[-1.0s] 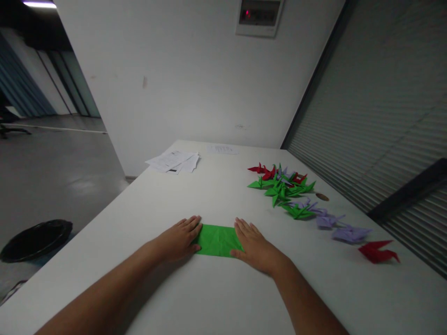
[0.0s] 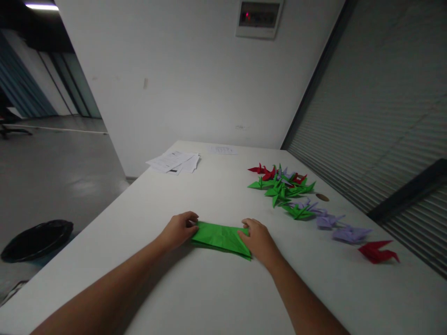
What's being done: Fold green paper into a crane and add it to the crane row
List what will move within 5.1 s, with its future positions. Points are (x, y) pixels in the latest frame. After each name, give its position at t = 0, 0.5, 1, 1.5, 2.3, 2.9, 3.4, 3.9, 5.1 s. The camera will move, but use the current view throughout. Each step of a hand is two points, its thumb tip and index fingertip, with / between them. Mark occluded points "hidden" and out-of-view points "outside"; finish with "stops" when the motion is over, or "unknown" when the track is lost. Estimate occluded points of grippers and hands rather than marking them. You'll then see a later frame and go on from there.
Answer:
left hand: (196, 227)/(198, 221) (191, 234)/(201, 221) (195, 223)/(195, 226) (197, 228)/(198, 227) (198, 246)/(208, 229) (202, 250)/(209, 225) (200, 251)/(205, 222) (205, 250)/(212, 224) (201, 242)/(204, 228)
right hand: (241, 231)/(240, 225) (244, 229)/(239, 224) (245, 236)/(235, 229) (234, 233)/(234, 223) (240, 240)/(233, 226) (233, 249)/(227, 224) (234, 252)/(230, 225) (230, 255)/(224, 226) (232, 249)/(227, 229)

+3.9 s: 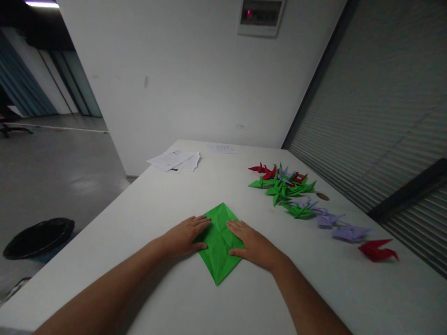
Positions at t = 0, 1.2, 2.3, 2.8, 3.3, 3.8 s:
left hand: (206, 248)/(213, 223) (202, 240)/(205, 227) (200, 238)/(204, 230) (195, 234)/(197, 213) (198, 230)/(200, 222) (195, 227)/(196, 220)
right hand: (230, 253)/(225, 225) (232, 247)/(228, 227) (234, 248)/(229, 228) (235, 247)/(230, 227) (236, 244)/(231, 226) (237, 240)/(234, 231)

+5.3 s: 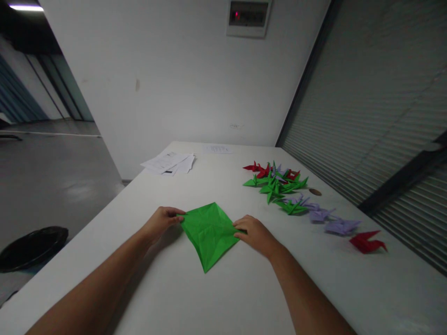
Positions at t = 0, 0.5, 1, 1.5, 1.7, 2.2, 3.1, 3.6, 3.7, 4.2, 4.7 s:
left hand: (186, 218)/(186, 215) (185, 216)/(185, 212) (184, 214)/(184, 212) (182, 211)/(179, 212) (181, 209)/(180, 211) (180, 208)/(178, 208) (187, 220)/(194, 221) (200, 244)/(210, 243) (200, 247)/(210, 243) (200, 248)/(211, 228) (196, 241)/(196, 219)
right hand: (234, 235)/(230, 232) (238, 224)/(234, 227) (241, 218)/(240, 224) (243, 215)/(243, 219) (244, 213)/(243, 215) (244, 211)/(246, 216) (235, 227)/(237, 228) (238, 231)/(239, 228) (238, 226)/(238, 224) (206, 257)/(205, 230) (217, 252)/(219, 224)

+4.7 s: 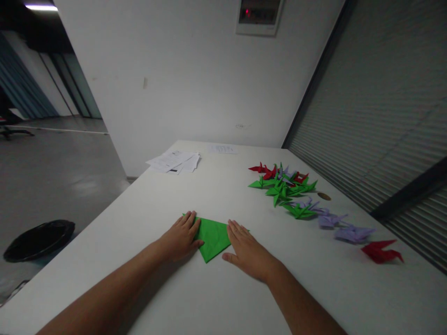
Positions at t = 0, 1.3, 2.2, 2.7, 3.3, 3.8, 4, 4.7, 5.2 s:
green origami paper sheet: (212, 235) (209, 232) (213, 230) (217, 222) (215, 213) (214, 224) (217, 225) (217, 221) (218, 218)
left hand: (201, 242)/(200, 220) (189, 231)/(187, 214) (198, 226)/(205, 224) (191, 216)/(198, 212) (191, 211)/(191, 209) (193, 213)/(189, 215) (193, 216)/(188, 220) (190, 212)/(186, 216) (187, 212)/(186, 211)
right hand: (222, 255)/(225, 226) (231, 242)/(242, 220) (233, 233)/(240, 216) (222, 229)/(224, 222) (236, 221)/(235, 220) (237, 224)/(236, 226) (241, 223)/(239, 223) (246, 220)/(244, 223) (248, 220)/(245, 217)

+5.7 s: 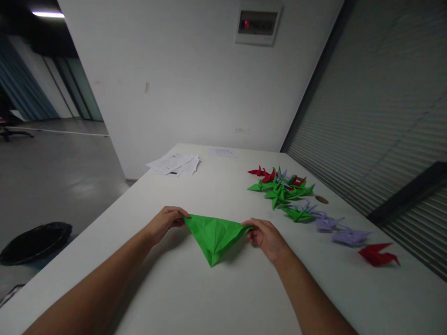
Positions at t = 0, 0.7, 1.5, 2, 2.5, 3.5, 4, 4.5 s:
left hand: (186, 215)/(189, 218) (209, 255)/(215, 239) (210, 256)/(214, 230) (201, 245)/(199, 223) (191, 229)/(190, 214) (184, 221)/(183, 224) (186, 217)/(185, 215) (184, 220)/(185, 218)
right hand: (248, 220)/(243, 224) (239, 236)/(237, 236) (212, 252)/(211, 229) (227, 245)/(232, 223) (236, 236)/(237, 223) (241, 231)/(240, 234) (240, 229)/(240, 227) (245, 222)/(250, 226)

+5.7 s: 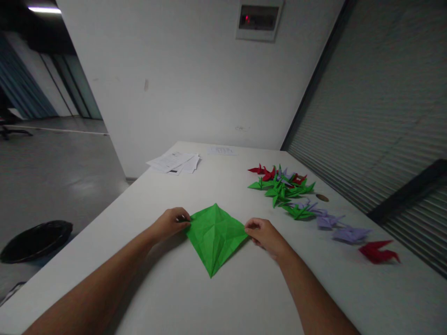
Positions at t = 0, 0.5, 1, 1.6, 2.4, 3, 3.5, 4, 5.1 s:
green origami paper sheet: (215, 235) (217, 237) (215, 236) (216, 236) (217, 234) (217, 234) (219, 233) stops
left hand: (189, 224)/(189, 223) (197, 228)/(202, 226) (210, 249)/(210, 225) (206, 248)/(206, 222) (195, 234)/(195, 214) (199, 236)/(201, 216) (199, 235)/(200, 216) (198, 223)/(198, 209) (197, 223)/(196, 216)
right hand: (244, 230)/(246, 230) (244, 227)/(244, 225) (213, 254)/(214, 227) (219, 251)/(224, 225) (234, 240)/(237, 219) (240, 232)/(241, 219) (241, 231)/(237, 219) stops

